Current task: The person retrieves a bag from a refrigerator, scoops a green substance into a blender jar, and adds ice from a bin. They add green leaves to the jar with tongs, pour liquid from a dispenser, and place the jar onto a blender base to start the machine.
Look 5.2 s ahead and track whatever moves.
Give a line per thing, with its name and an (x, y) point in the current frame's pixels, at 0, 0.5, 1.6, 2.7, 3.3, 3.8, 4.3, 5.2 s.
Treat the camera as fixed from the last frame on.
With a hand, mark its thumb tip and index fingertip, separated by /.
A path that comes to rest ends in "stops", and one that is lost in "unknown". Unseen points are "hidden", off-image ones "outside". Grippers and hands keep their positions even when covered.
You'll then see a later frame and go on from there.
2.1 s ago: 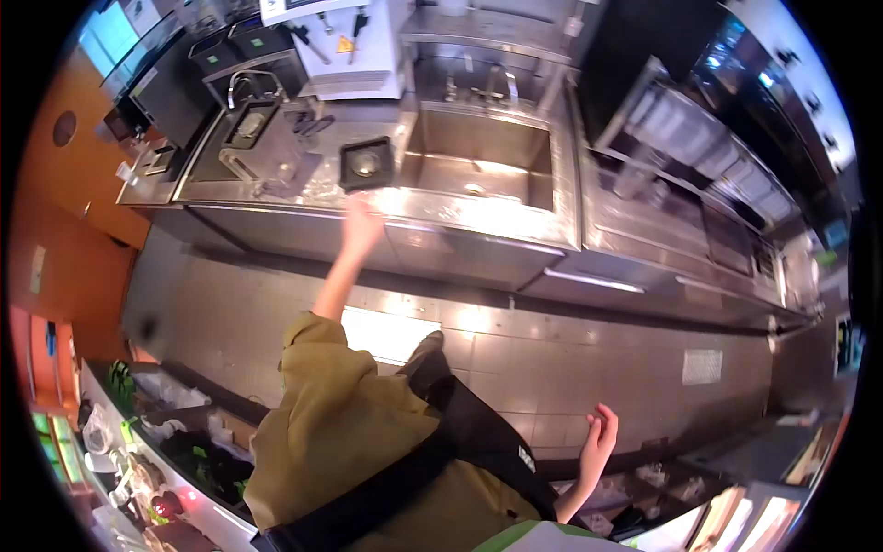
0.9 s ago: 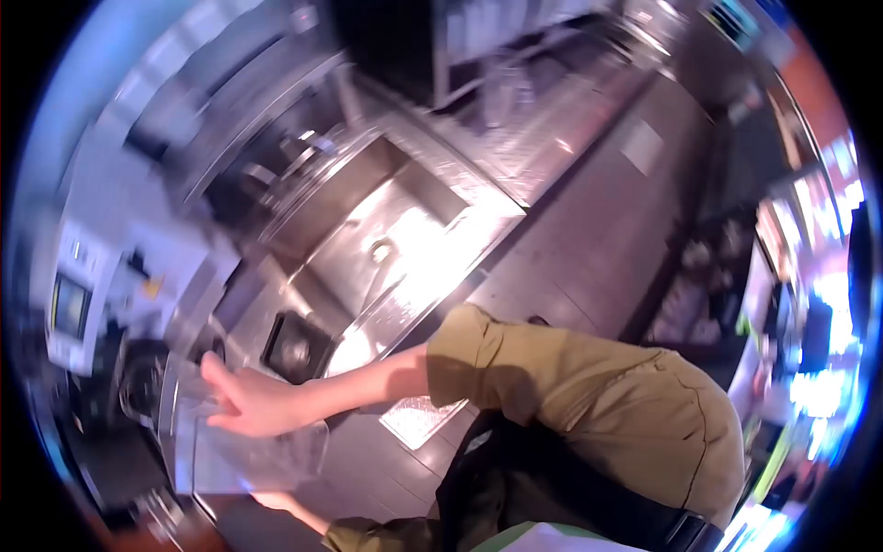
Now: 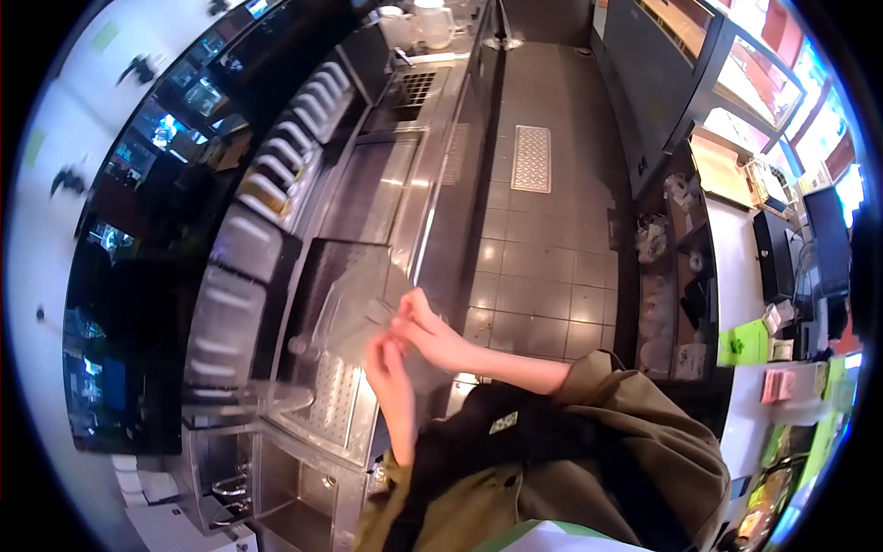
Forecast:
clear blender jar: (356, 306) (451, 57) (450, 18) outside hidden hidden hidden hidden
steel refrigerator door: hidden (496, 74) (496, 74) (517, 49) (534, 42) stops
green and white bag of paste: hidden hidden hidden hidden (476, 43) (476, 43) (473, 47) (504, 10)
left hand: (387, 340)/(393, 335) (428, 58)/(430, 63) (467, 19)/(457, 23) outside (503, 22)/(501, 22) (480, 44)/(477, 47) (471, 43)/(467, 45) (508, 12)/(506, 12)
right hand: (392, 325)/(400, 312) (491, 59)/(486, 51) (491, 8)/(489, 10) (524, 1)/(526, 2) (510, 17)/(508, 16) (492, 41)/(490, 40) (488, 42)/(487, 42) (507, 27)/(507, 28)

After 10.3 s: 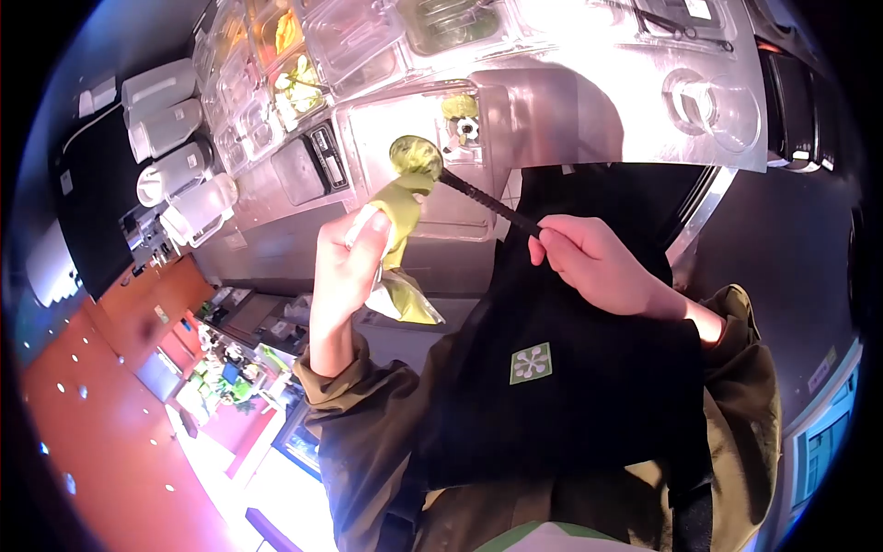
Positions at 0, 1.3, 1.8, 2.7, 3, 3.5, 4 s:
green and white bag of paste: (395, 248) (356, 311) (399, 385) (260, 386) (209, 344) (178, 280) (163, 243)
long black spoon: (476, 195) (456, 174) (451, 175) (332, 288) (198, 299) (176, 272) (164, 245)
left hand: (380, 216)/(397, 238) (312, 287)/(344, 292) (361, 380)/(387, 380) (260, 388)/(258, 381) (207, 348)/(205, 338) (174, 279)/(174, 274) (165, 246)/(164, 239)
right hand: (547, 238)/(548, 265) (565, 194)/(560, 181) (551, 201)/(545, 192) (366, 309)/(363, 306) (215, 312)/(219, 314) (185, 283)/(187, 283) (171, 256)/(172, 255)

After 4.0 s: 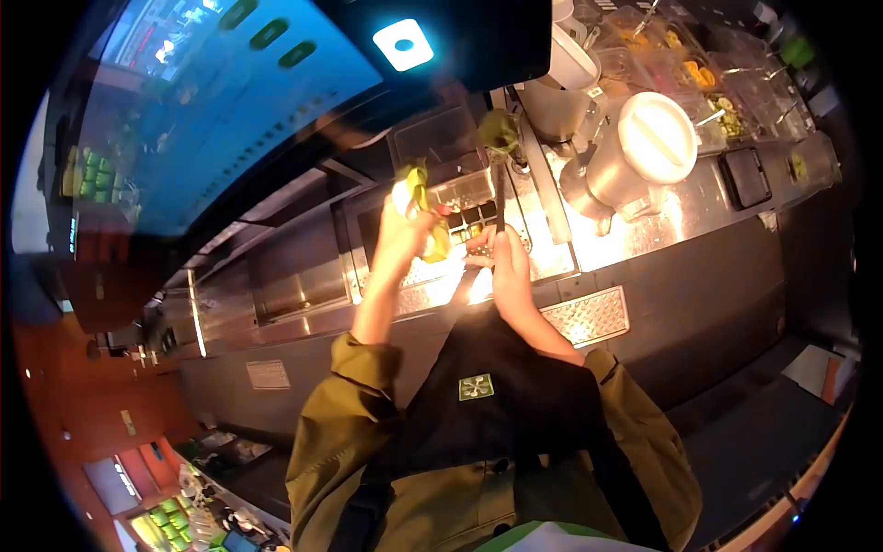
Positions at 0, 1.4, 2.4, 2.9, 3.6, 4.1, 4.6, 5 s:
green and white bag of paste: (418, 210) (389, 173) (402, 172) (397, 176) (409, 150) (395, 155) (370, 228) (344, 269)
long black spoon: (499, 186) (455, 182) (461, 160) (476, 161) (475, 176) (482, 174) (463, 160) (459, 160)
left hand: (432, 216)/(428, 198) (390, 164)/(394, 167) (408, 160)/(412, 157) (415, 163)/(417, 158) (424, 153)/(418, 155) (414, 150)/(409, 151) (375, 214)/(387, 202) (346, 262)/(357, 242)
right hand: (498, 235)/(484, 241) (470, 218)/(468, 230) (495, 196)/(501, 194) (495, 197)/(500, 207) (491, 212)/(490, 230) (499, 216)/(502, 222) (493, 192)/(502, 188) (491, 185)/(502, 187)

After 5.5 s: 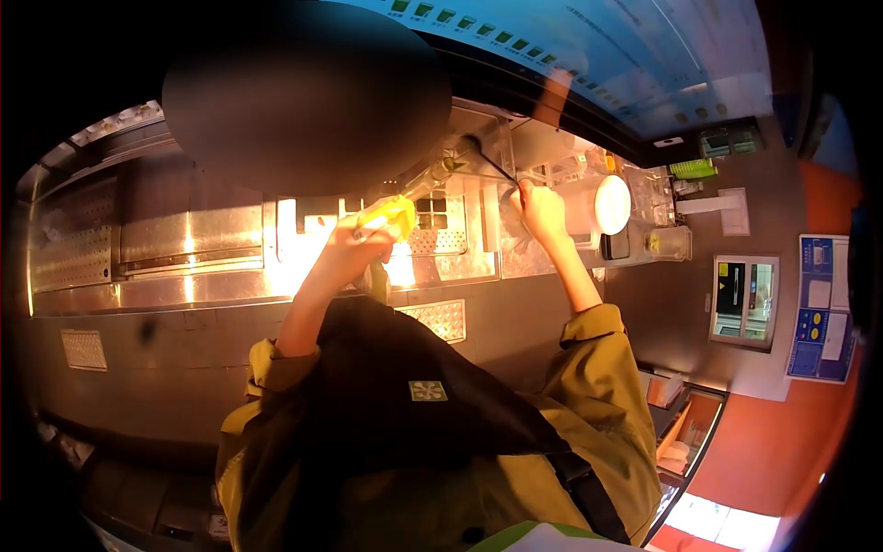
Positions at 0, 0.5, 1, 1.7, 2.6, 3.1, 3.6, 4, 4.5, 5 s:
steel refrigerator door: hidden hidden (679, 305) (638, 266) (618, 295) (618, 295) (635, 288) (624, 287) (633, 265) hidden
green and white bag of paste: (386, 228) (416, 245) (621, 327) (676, 289) (603, 267) (587, 240) hidden hidden hidden hidden
long black spoon: (493, 163) (505, 169) (658, 314) (649, 275) (607, 265) hidden hidden hidden hidden hidden
left hand: (390, 236)/(389, 220) (427, 244)/(429, 238) (630, 319)/(617, 317) (680, 285)/(672, 285) (605, 263)/(603, 262) (593, 232)/(589, 228) (610, 276)/(606, 272) (652, 300)/(651, 298) (681, 262)/(680, 255) (683, 272)/(684, 270)
right hand: (519, 189)/(528, 193) (529, 201)/(525, 208) (651, 331)/(641, 332) (647, 271)/(646, 269) (607, 273)/(605, 273) (600, 248)/(603, 243) (675, 308)/(677, 308) (655, 301)/(649, 301) (671, 267)/(670, 265) (668, 248)/(674, 247)

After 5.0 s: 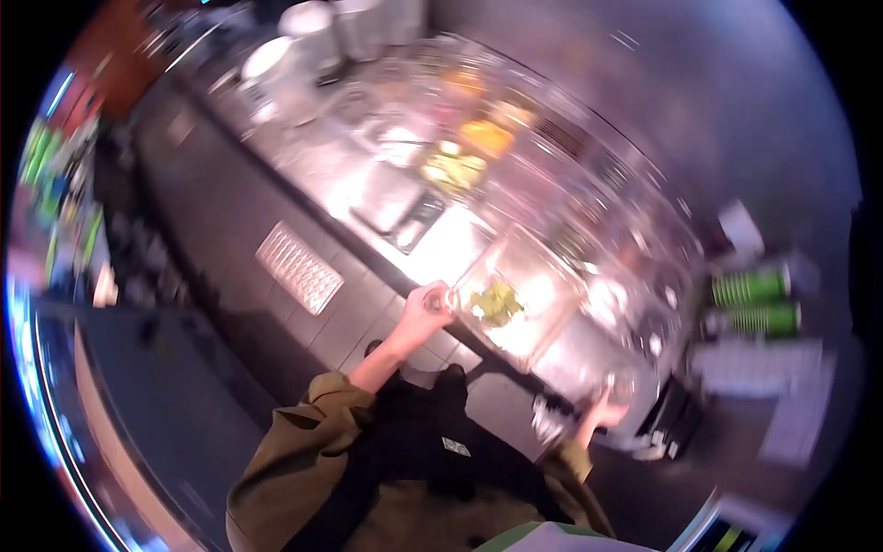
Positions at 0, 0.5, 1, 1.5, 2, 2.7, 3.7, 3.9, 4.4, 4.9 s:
clear blender jar: (513, 294) (225, 223) (164, 136) (174, 80) (183, 66) (234, 87) (242, 88) stops
left hand: (451, 314)/(447, 302) (186, 251)/(179, 253) (142, 153)/(138, 154) (153, 92)/(151, 88) (162, 75)/(162, 71) (203, 90)/(205, 86) (242, 57)/(244, 59) stops
right hand: (605, 389)/(623, 399) (291, 187)/(290, 173) (234, 77)/(239, 76) (188, 18)/(187, 10) (182, 14)/(182, 6) (204, 90)/(209, 93) (209, 95)/(212, 93) stops

